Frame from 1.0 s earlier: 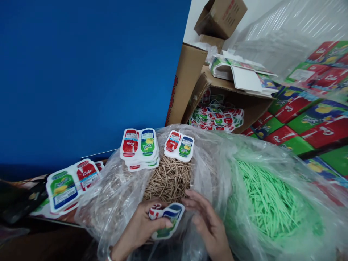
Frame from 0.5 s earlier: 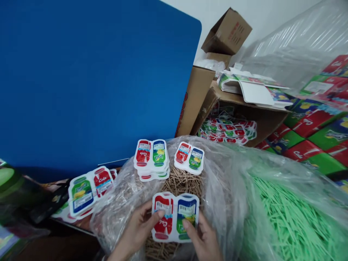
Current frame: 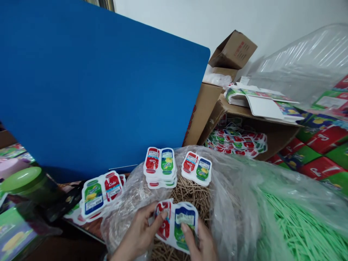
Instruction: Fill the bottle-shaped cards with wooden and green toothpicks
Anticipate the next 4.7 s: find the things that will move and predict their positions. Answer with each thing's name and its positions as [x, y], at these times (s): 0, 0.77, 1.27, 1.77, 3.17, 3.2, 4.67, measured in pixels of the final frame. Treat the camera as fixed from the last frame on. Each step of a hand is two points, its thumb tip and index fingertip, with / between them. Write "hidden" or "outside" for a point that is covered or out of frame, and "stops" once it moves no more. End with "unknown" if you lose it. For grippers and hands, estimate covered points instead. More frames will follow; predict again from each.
red and green bottle-shaped card: [175, 225] [161, 161] stops
red and green bottle-shaped card: [197, 168] [197, 168] [198, 169] [197, 167] [152, 224] [152, 224] [154, 229]
left hand: [169, 213]/[170, 214] [154, 151]/[153, 143] [199, 159]/[196, 156] unknown
right hand: [184, 223]/[182, 214] [171, 159]/[177, 149] [213, 172]/[211, 172] [216, 173]/[211, 171] outside outside outside/[181, 258]

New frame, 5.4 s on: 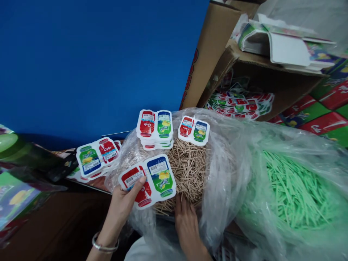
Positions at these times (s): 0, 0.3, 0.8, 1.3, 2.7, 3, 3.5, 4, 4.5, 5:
red and green bottle-shaped card: [148, 181] [151, 182] [141, 180] [142, 180] [192, 191] [187, 237] [183, 228] [160, 180] stops
bunch of wooden toothpicks: hidden hidden hidden hidden hidden [191, 184] [194, 190] [198, 196] [193, 197] [199, 201]
left hand: [145, 176]/[145, 175] [149, 178]/[149, 177] [138, 175]/[137, 172] [140, 176]/[138, 172] [186, 180]/[189, 186] [185, 228]/[175, 233] [179, 216]/[172, 228] [159, 179]/[158, 180] stops
right hand: [183, 208]/[177, 194] [182, 213]/[175, 200] [183, 218]/[177, 203] [183, 209]/[176, 201] unknown

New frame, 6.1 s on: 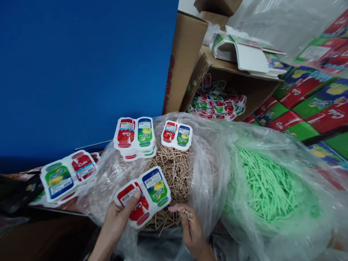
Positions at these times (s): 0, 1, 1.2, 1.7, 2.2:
red and green bottle-shaped card: [143, 197] [168, 221] [167, 223] [164, 238] [165, 224]
bunch of wooden toothpicks: [188, 215] [196, 194] [183, 193] [173, 195] [171, 207]
left hand: [141, 192]/[142, 193] [168, 211]/[162, 219] [168, 215]/[164, 220] [173, 224]/[167, 229] [161, 212]/[163, 229]
right hand: [183, 215]/[176, 209] [196, 189]/[192, 186] [178, 190]/[172, 191] [169, 190]/[163, 192] [176, 214]/[170, 189]

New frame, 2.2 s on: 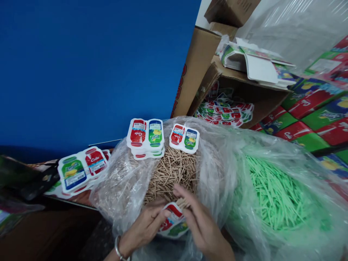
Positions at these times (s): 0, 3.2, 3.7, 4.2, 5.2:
red and green bottle-shaped card: [174, 221] hidden hidden [174, 197] [169, 201]
bunch of green toothpicks: hidden hidden [238, 185] [227, 204] [215, 211]
right hand: [186, 212]/[181, 187] [294, 174]/[289, 174] [241, 178]/[228, 179] [224, 201]/[211, 198] [211, 208]/[202, 203]

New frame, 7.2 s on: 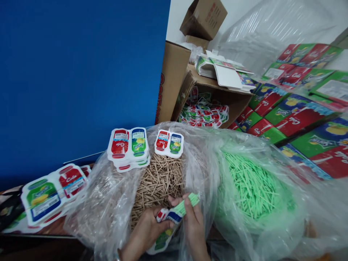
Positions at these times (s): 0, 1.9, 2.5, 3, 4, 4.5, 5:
red and green bottle-shaped card: [166, 226] [163, 216] [163, 221] [165, 217] [164, 224] [166, 225] [159, 218]
single green toothpick: hidden hidden hidden [195, 218] [188, 219] [184, 219] hidden
left hand: [171, 222]/[166, 225] [167, 214]/[168, 210] [168, 222]/[168, 217] [169, 221]/[170, 213] [171, 230]/[172, 222] [171, 231]/[173, 223] [165, 226]/[164, 212]
right hand: [186, 198]/[179, 200] [254, 181]/[250, 179] [269, 187]/[267, 182] [225, 227]/[211, 224] [189, 221]/[180, 223] [188, 221]/[185, 213] [174, 217]/[167, 207]

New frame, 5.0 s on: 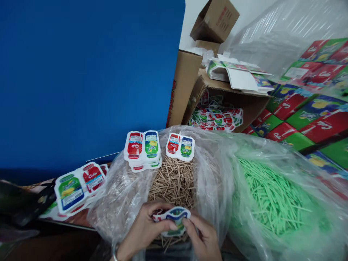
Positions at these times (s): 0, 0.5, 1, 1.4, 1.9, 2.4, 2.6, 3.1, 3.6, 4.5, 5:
red and green bottle-shaped card: [171, 220] [168, 207] [161, 198] [143, 160] [142, 143] stops
red and green bottle-shaped card: [180, 146] [180, 146] [180, 146] [180, 146] [180, 146] [182, 148] [181, 147] [175, 143] [187, 170] outside outside
left hand: [178, 227]/[177, 214] [160, 212]/[163, 203] [153, 201]/[156, 201] [135, 153]/[137, 153] [132, 137]/[128, 123] [180, 139]/[176, 136] [176, 136]/[173, 133] [178, 135]/[175, 131] [175, 184]/[170, 187] outside/[144, 256] outside
right hand: [187, 220]/[180, 209] [186, 206]/[179, 200] [166, 197]/[165, 194] [150, 152]/[149, 152] [152, 138]/[157, 130] [189, 147]/[193, 144] [190, 146]/[194, 146] [192, 144]/[194, 144] [196, 178]/[195, 164] [156, 226]/[149, 228] [169, 242]/[166, 248]

